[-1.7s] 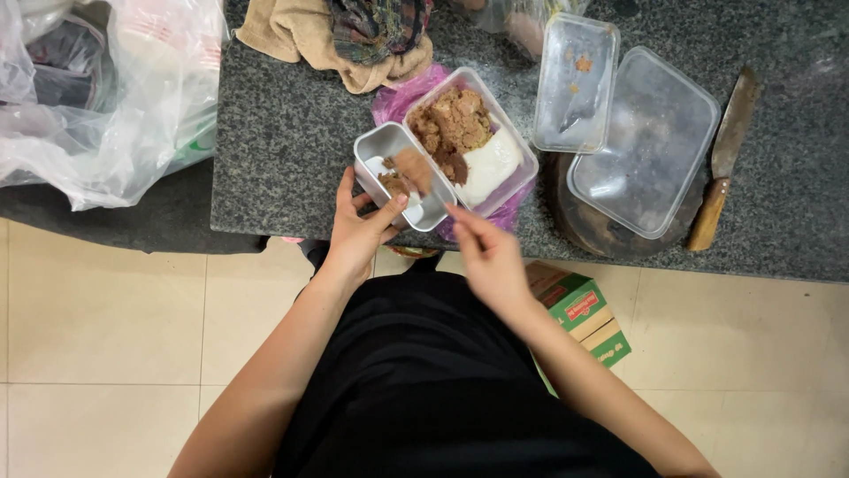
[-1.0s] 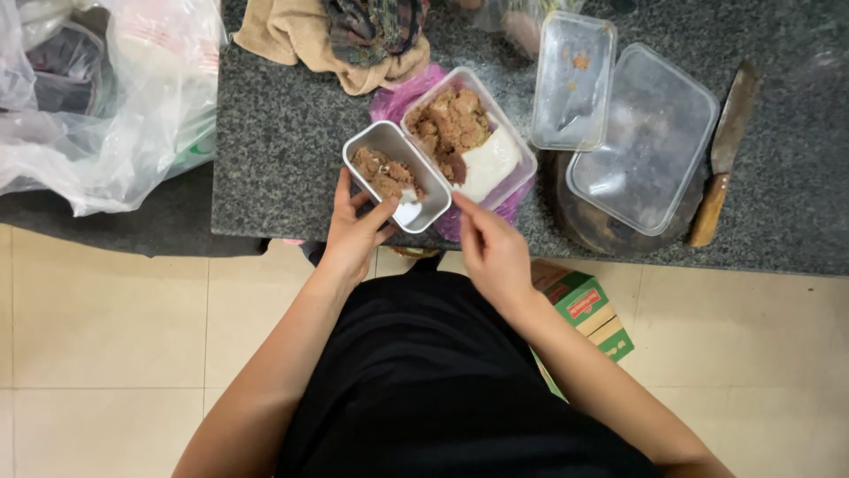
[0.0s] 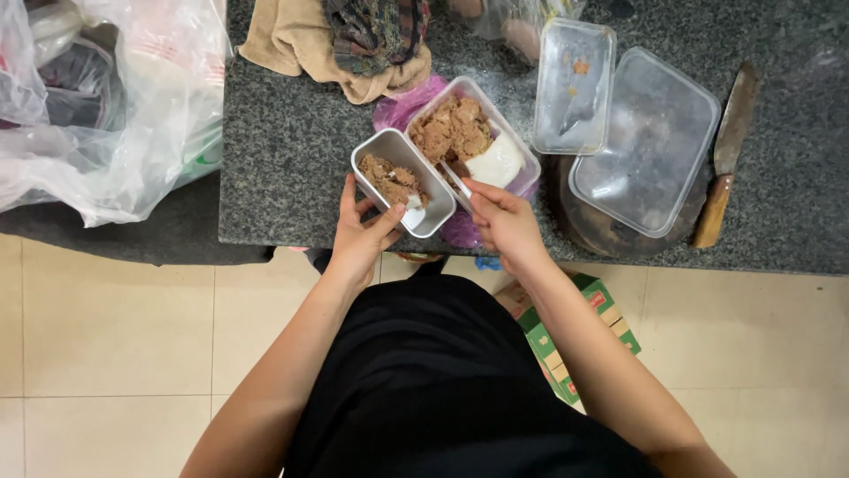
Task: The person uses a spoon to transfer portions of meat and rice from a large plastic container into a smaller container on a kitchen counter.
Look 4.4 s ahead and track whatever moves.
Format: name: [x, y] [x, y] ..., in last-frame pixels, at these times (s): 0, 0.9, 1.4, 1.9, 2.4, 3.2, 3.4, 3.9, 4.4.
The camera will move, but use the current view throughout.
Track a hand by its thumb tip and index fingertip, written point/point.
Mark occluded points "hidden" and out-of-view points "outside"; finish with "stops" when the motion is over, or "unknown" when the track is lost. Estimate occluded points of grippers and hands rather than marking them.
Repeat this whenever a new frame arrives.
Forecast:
small rectangular metal container: [403, 183] [407, 191] [422, 209] [432, 216] [428, 212] [425, 203] [413, 194] [392, 169] [392, 169]
large clear plastic food container: [472, 146] [472, 146] [472, 146] [472, 146] [472, 146] [504, 142] [496, 145] [482, 150] [482, 150]
metal spoon: [454, 179] [440, 204] [512, 205] [502, 208] [495, 206] [504, 201] [488, 207] [472, 213] [477, 211]
left hand: [400, 209]/[348, 177] [402, 218]/[359, 177] [423, 237]/[377, 191] [436, 246]/[391, 194] [429, 243]/[386, 192] [425, 232]/[372, 184] [411, 221]/[364, 180] [447, 221]/[441, 169] [458, 218]/[443, 161]
right hand: [474, 199]/[463, 182] [470, 244]/[460, 222] [537, 247]/[528, 222] [533, 240]/[516, 219] [510, 217]/[500, 208] [524, 214]/[508, 202] [502, 216]/[492, 207] [484, 219]/[478, 221] [493, 225]/[484, 219]

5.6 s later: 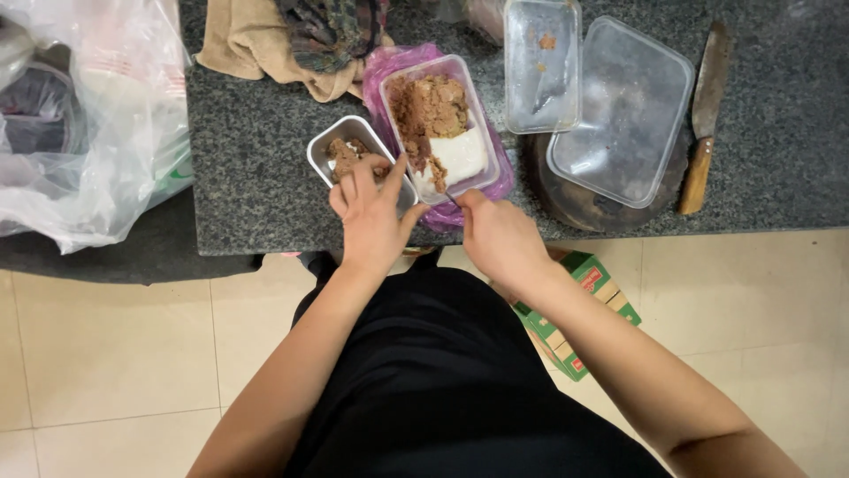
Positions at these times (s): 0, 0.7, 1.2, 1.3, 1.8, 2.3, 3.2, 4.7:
small rectangular metal container: [356, 161] [356, 161] [361, 174] [364, 175] stops
large clear plastic food container: [439, 129] [439, 129] [439, 129] [439, 129] [439, 129] [439, 129] [448, 130] [470, 142]
metal spoon: [450, 197] [457, 192] [458, 187] [457, 186] [403, 198] [401, 202] [435, 163] [475, 182]
left hand: [424, 210]/[402, 158] [421, 210]/[400, 161] [360, 190]/[301, 163] [344, 200]/[306, 179] [320, 204]/[321, 187] [328, 206]/[323, 192] [426, 200]/[442, 195] [442, 171]/[441, 172]
right hand: [468, 212]/[464, 203] [487, 201]/[473, 197] [488, 197]/[474, 192] [488, 200]/[474, 194] [428, 234]/[423, 215] [429, 233]/[423, 216] [445, 221]/[444, 171] [499, 193]/[482, 187]

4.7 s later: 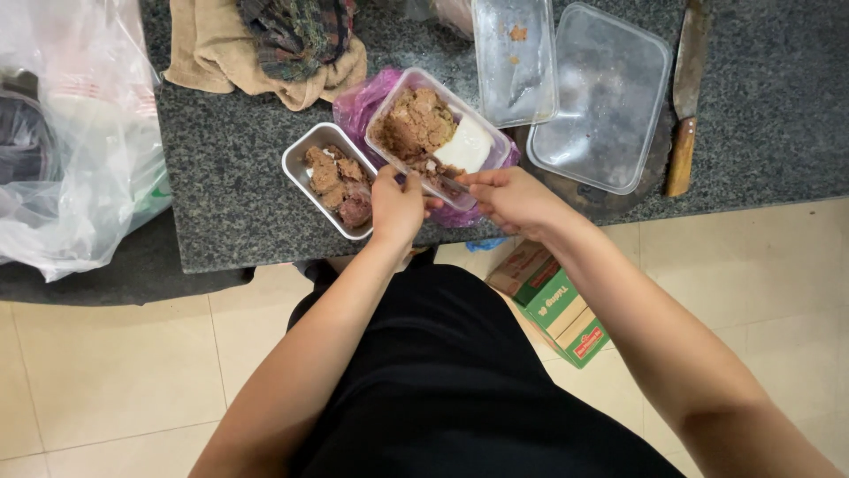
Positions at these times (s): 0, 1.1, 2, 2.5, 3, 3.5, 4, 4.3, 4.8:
small rectangular metal container: [334, 181] [341, 188] [310, 190] stops
large clear plastic food container: [438, 139] [426, 155] [426, 155] [426, 155] [426, 155] [426, 155] [426, 155] [426, 155] [416, 155]
metal spoon: [448, 179] [362, 203] [389, 221] [404, 231] [413, 222] [405, 218] [401, 223] [448, 204] [433, 203]
left hand: [414, 170]/[414, 171] [331, 217]/[318, 209] [310, 145]/[326, 132] [380, 147]/[397, 125] [386, 147]/[391, 133] [347, 150]/[345, 135] [313, 219]/[301, 182] [398, 239]/[408, 224] [413, 202]/[410, 195]
right hand: [473, 189]/[457, 184] [388, 236]/[392, 221] [413, 250]/[420, 234] [421, 262]/[429, 247] [428, 257]/[437, 242] [422, 250]/[431, 238] [420, 249]/[421, 233] [478, 244]/[466, 214] [469, 257]/[451, 215]

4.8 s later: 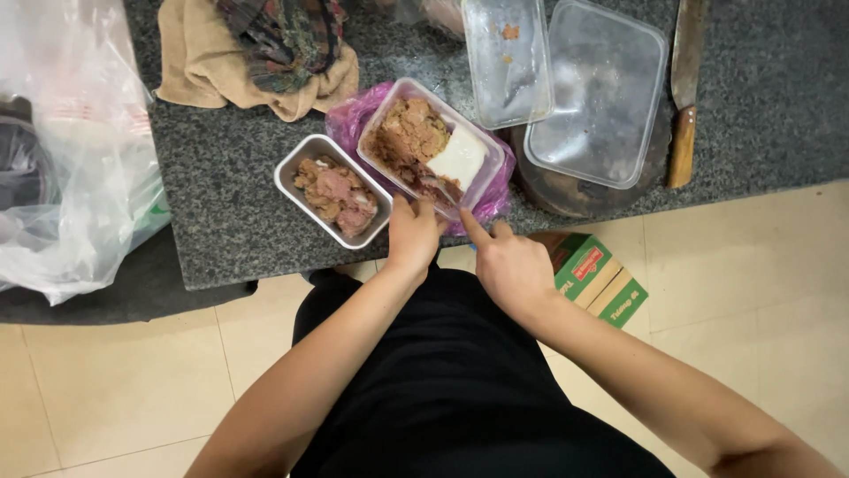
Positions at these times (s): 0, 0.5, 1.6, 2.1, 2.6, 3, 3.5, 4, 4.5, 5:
metal spoon: [448, 197] [450, 199] [440, 176] [365, 205] [346, 209] [419, 212] [408, 177] [397, 179] [414, 188] [441, 205]
left hand: [427, 196]/[423, 189] [428, 201]/[417, 172] [436, 221]/[429, 189] [322, 233]/[301, 222] [329, 227]/[309, 213] [325, 223]/[301, 209] [422, 221]/[425, 213] [432, 210]/[413, 204] [422, 203]/[415, 207] [419, 207]/[411, 207]
right hand: [486, 248]/[466, 208] [475, 213]/[461, 203] [468, 186]/[445, 178] [390, 230]/[397, 220] [381, 241]/[380, 227] [446, 249]/[442, 228] [445, 214]/[432, 186] [424, 215]/[426, 207] [448, 222]/[450, 212] [472, 232]/[471, 224]

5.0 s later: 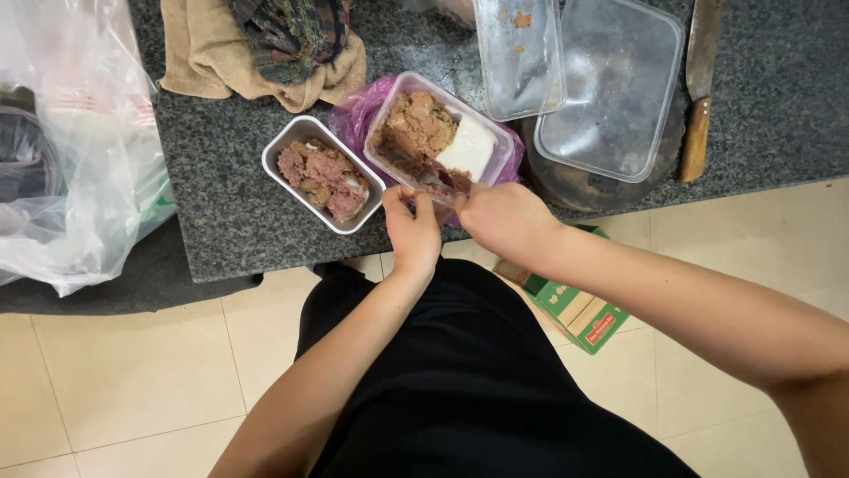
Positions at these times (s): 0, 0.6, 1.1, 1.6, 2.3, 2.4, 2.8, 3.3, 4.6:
small rectangular metal container: [324, 174] [324, 174] [324, 174] [324, 174] [324, 174] [324, 174] [324, 174] [324, 174] [288, 185]
metal spoon: [443, 189] [461, 199] [467, 197] [467, 205] [450, 185] [451, 186] [441, 185] [332, 199] [342, 213]
left hand: [421, 192]/[413, 192] [424, 192]/[413, 190] [423, 190]/[411, 189] [425, 186]/[417, 184] [422, 181]/[421, 180] [424, 181]/[422, 181] [424, 215]/[408, 196] [316, 231]/[293, 221] [288, 231]/[269, 218]
right hand: [474, 216]/[474, 208] [500, 226]/[486, 205] [498, 203]/[473, 197] [495, 216]/[485, 211] [479, 201]/[461, 193] [480, 199]/[462, 192] [477, 202]/[455, 192] [371, 228]/[355, 197] [437, 243]/[432, 225]

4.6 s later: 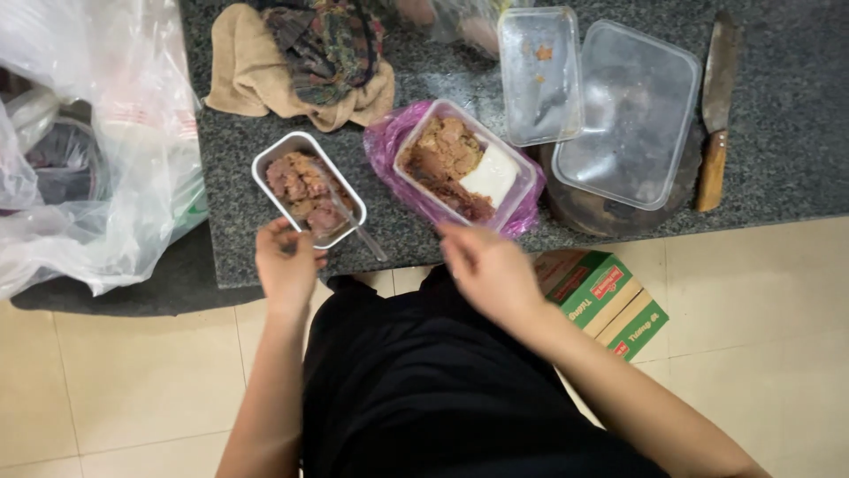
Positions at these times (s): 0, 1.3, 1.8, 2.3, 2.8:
small clear plastic lid with food specks: [540, 76] [557, 60] [479, 156] [464, 161] [456, 158]
left hand: [306, 232]/[289, 219] [364, 203]/[353, 176] [382, 156]/[374, 136] [418, 110]/[420, 96] [451, 138]/[448, 94]
right hand: [446, 245]/[443, 229] [596, 84]/[594, 86] [466, 198]/[477, 188] [447, 219]/[452, 204] [437, 194]/[493, 136]

